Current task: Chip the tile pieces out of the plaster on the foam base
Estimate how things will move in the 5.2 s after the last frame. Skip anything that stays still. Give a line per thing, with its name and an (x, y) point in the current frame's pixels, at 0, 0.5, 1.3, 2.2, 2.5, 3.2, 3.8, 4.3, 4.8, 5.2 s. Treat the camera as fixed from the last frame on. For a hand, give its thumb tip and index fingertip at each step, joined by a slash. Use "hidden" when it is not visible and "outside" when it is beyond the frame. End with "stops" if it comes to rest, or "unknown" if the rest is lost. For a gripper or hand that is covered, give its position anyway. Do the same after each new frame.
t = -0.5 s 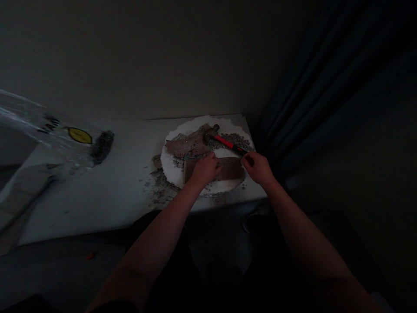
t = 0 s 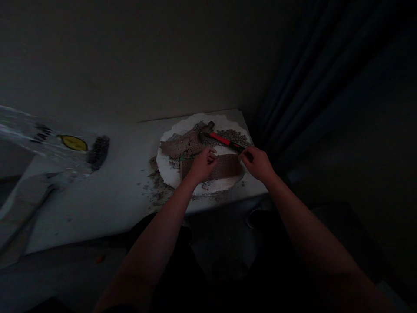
hammer with red and black handle: (225, 142) (225, 142) (225, 142) (225, 142) (226, 142) (235, 133) (240, 177) (238, 177) (242, 165) (241, 168)
right hand: (242, 156)/(241, 158) (243, 157)/(241, 159) (243, 156)/(242, 159) (244, 155)/(243, 157) (246, 157)/(243, 148) (247, 158)/(247, 143) (253, 207)/(250, 182) (252, 207)/(248, 181) (251, 204)/(250, 176) (250, 203)/(249, 177)

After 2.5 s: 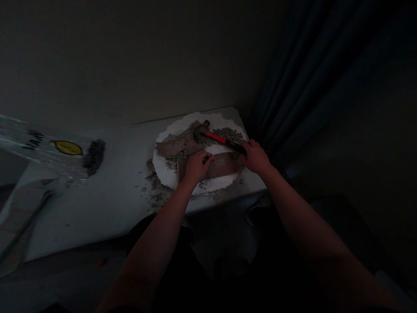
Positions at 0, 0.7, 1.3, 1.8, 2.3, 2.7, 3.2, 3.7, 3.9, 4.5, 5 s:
hammer with red and black handle: (222, 141) (230, 131) (235, 177) (233, 177) (236, 164) (235, 167) (233, 169) (231, 177) (234, 168) (232, 178) (235, 177)
left hand: (213, 158)/(212, 160) (214, 159)/(214, 159) (214, 159)/(214, 158) (214, 159)/(214, 158) (214, 160)/(215, 159) (214, 160)/(214, 159) (214, 160)/(214, 159) (214, 160)/(215, 159) (214, 161)/(214, 160) (206, 160)/(207, 148) (205, 160)/(206, 146)
right hand: (243, 155)/(239, 146) (243, 155)/(242, 141) (250, 204)/(246, 179) (249, 203)/(244, 178) (248, 201)/(246, 174) (247, 200)/(245, 174) (246, 200)/(243, 175) (247, 201)/(244, 176) (246, 201)/(244, 176) (245, 204)/(241, 181) (246, 205)/(243, 182)

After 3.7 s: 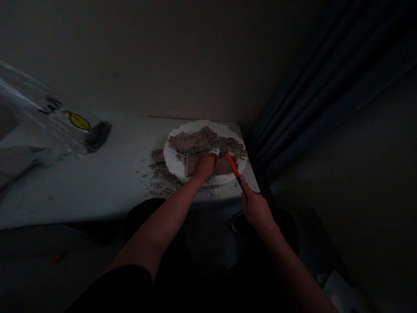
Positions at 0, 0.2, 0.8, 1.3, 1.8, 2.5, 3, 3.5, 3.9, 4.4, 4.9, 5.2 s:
hammer with red and black handle: (236, 172) (240, 166) (235, 174) (237, 174) (249, 169) (244, 177) stops
left hand: (218, 161)/(218, 161) (218, 161)/(217, 161) (212, 159)/(214, 150) (211, 159)/(215, 147) (162, 172)/(159, 170) (165, 195)/(167, 193) (190, 172)/(189, 171) (218, 170)/(217, 169) (218, 161)/(216, 160) (220, 158)/(219, 158) stops
right hand: (245, 193)/(245, 174) (244, 193)/(245, 173) (242, 197)/(241, 178) (242, 198)/(243, 180) (246, 195)/(249, 183) (238, 196)/(241, 205) (240, 194)/(240, 203) (241, 191)/(239, 199) stops

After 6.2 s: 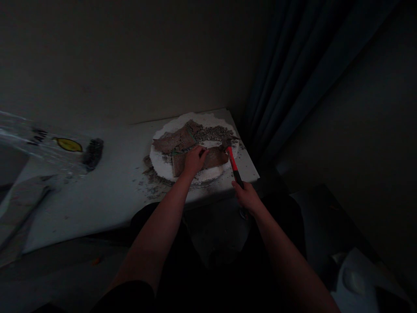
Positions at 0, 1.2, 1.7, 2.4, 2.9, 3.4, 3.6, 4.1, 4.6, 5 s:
hammer with red and black handle: (233, 163) (226, 154) (224, 161) (222, 155) (222, 160) (219, 164) (221, 163) (219, 167) (232, 169) (231, 169)
left hand: (208, 151)/(207, 152) (209, 151)/(208, 153) (209, 152)/(209, 153) (209, 152)/(208, 153) (209, 153)/(208, 154) (208, 155)/(207, 153) (202, 154)/(202, 144) (197, 152)/(198, 142) (158, 187)/(156, 185) (167, 197)/(166, 195)
right hand: (233, 181)/(234, 190) (230, 176)/(230, 187) (228, 178)/(229, 189) (226, 179)/(227, 189) (226, 179)/(227, 190) (225, 183)/(225, 192) (224, 183)/(225, 192) (224, 184)/(226, 194) (235, 183)/(234, 196) (235, 186)/(233, 199)

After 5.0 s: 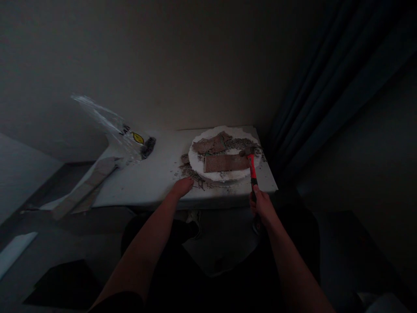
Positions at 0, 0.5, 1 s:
left hand: (194, 187)/(194, 186) (216, 161)/(217, 160) (237, 164)/(237, 165)

